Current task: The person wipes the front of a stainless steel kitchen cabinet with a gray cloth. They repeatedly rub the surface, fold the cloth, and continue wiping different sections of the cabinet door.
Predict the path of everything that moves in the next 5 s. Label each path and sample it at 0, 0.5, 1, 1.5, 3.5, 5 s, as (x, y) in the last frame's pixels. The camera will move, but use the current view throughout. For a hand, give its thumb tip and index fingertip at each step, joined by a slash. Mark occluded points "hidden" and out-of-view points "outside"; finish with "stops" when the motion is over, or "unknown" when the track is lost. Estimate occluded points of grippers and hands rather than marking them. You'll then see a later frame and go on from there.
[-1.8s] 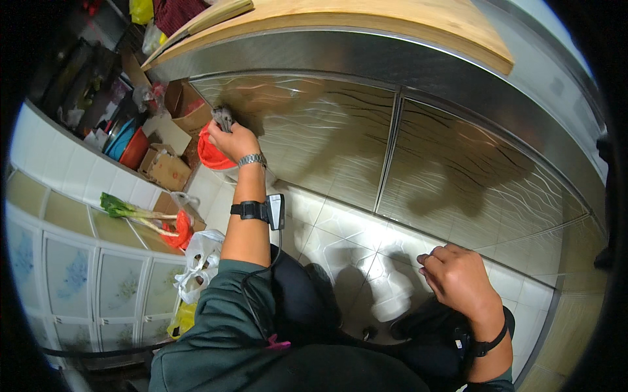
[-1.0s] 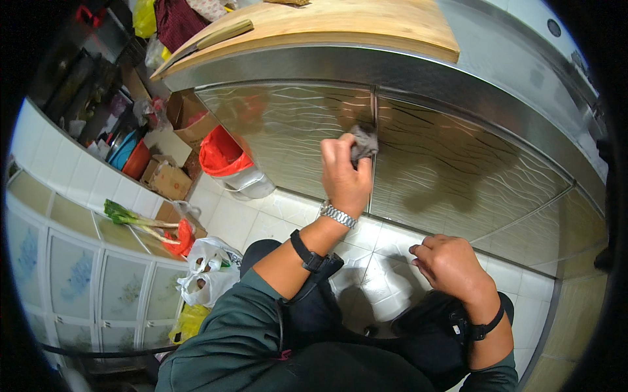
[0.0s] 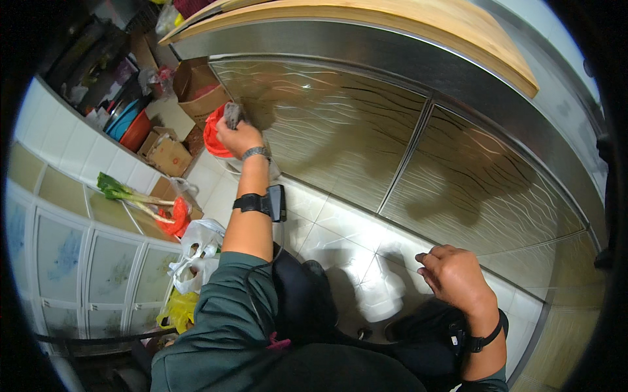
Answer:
gray cloth: (233, 115) (255, 119) (354, 148) (379, 155) (371, 167) (243, 128)
left hand: (239, 120)/(227, 115) (263, 126)/(250, 119) (356, 158)/(347, 142) (374, 167)/(371, 148) (373, 175)/(364, 162) (249, 133)/(240, 129)
right hand: (424, 272)/(423, 262) (429, 279)/(429, 270) (427, 284)/(433, 278) (426, 280)/(430, 271) (431, 283)/(431, 270) (452, 228)/(448, 227)

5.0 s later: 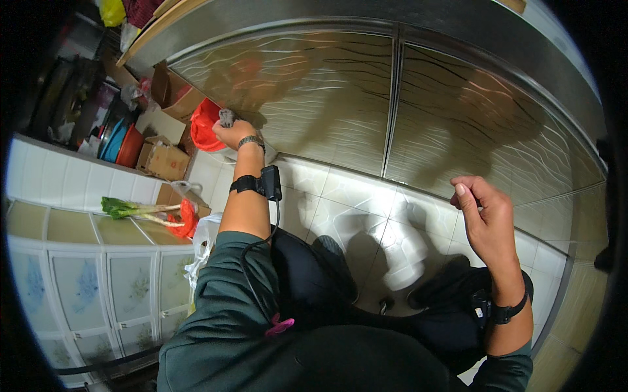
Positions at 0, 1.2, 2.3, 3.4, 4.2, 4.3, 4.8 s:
gray cloth: (227, 118) (380, 143) (234, 129) (349, 145) (310, 141) (293, 139) (248, 141)
left hand: (233, 121)/(224, 119) (381, 153)/(370, 138) (242, 128)/(237, 130) (356, 152)/(342, 143) (311, 145)/(298, 139) (294, 143)/(281, 141) (256, 139)/(244, 143)
right hand: (459, 186)/(455, 185) (471, 195)/(468, 193) (448, 203)/(450, 199) (458, 223)/(462, 221) (439, 215)/(445, 213) (438, 214)/(444, 212) (440, 220)/(444, 214)

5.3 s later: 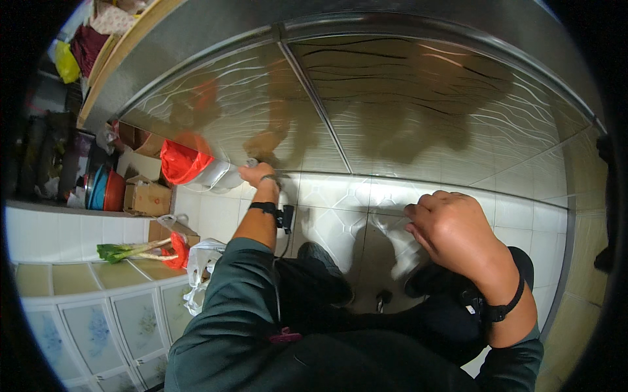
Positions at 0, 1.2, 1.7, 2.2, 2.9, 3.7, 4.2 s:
gray cloth: (252, 163) (300, 161) (237, 170) (244, 171) (324, 170) (342, 154) (292, 62)
left hand: (257, 164)/(248, 164) (302, 163)/(291, 161) (243, 170)/(235, 173) (251, 174)/(243, 175) (328, 176)/(320, 171) (322, 147)/(325, 144) (245, 58)/(250, 58)
right hand: (413, 229)/(416, 219) (407, 232)/(409, 222) (402, 229)/(401, 216) (404, 232)/(405, 220) (427, 249)/(423, 232) (424, 244)/(427, 235) (422, 242)/(426, 230)

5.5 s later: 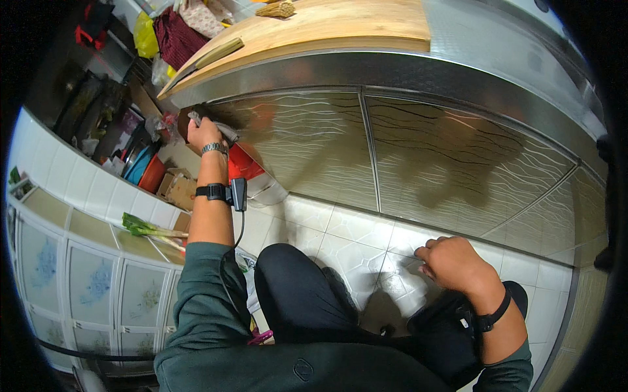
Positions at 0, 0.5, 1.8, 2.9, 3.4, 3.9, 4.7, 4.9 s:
gray cloth: (214, 125) (278, 120) (336, 177) (300, 205) (289, 190) (261, 153) (228, 116) (252, 132)
left hand: (204, 116)/(203, 114) (267, 112)/(259, 106) (330, 174)/(330, 166) (294, 202)/(298, 204) (276, 189)/(284, 191) (242, 143)/(247, 145) (216, 117)/(222, 117) (233, 139)/(240, 141)

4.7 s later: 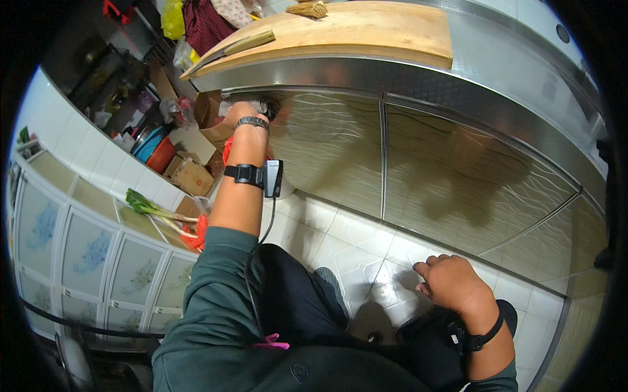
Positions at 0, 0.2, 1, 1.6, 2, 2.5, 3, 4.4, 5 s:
gray cloth: (247, 107) (268, 126) (321, 209) (316, 184) (293, 127) (296, 117) (328, 185) (345, 195) (324, 102)
left hand: (235, 106)/(240, 107) (249, 130)/(255, 133) (311, 207)/(312, 211) (295, 177)/(298, 181) (267, 121)/(279, 123) (272, 113)/(278, 120) (309, 182)/(312, 188) (328, 188)/(330, 192) (292, 92)/(296, 98)

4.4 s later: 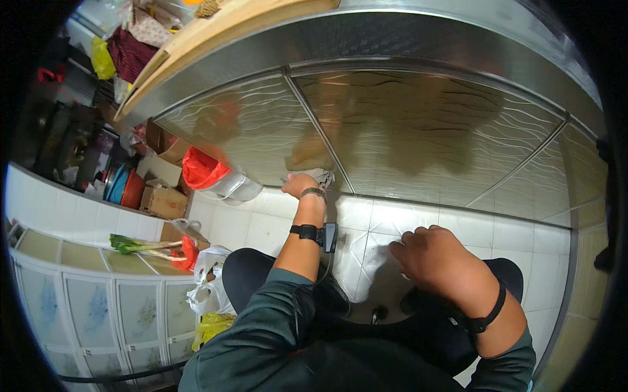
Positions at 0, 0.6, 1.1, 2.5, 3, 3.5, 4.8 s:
gray cloth: (310, 177) (246, 95) (281, 121) (344, 197) (324, 154) (265, 130) (259, 103)
left hand: (290, 177)/(294, 179) (207, 99)/(218, 101) (253, 121)/(261, 127) (328, 192)/(326, 197) (294, 144)/(301, 149) (232, 114)/(240, 108) (267, 95)/(259, 92)

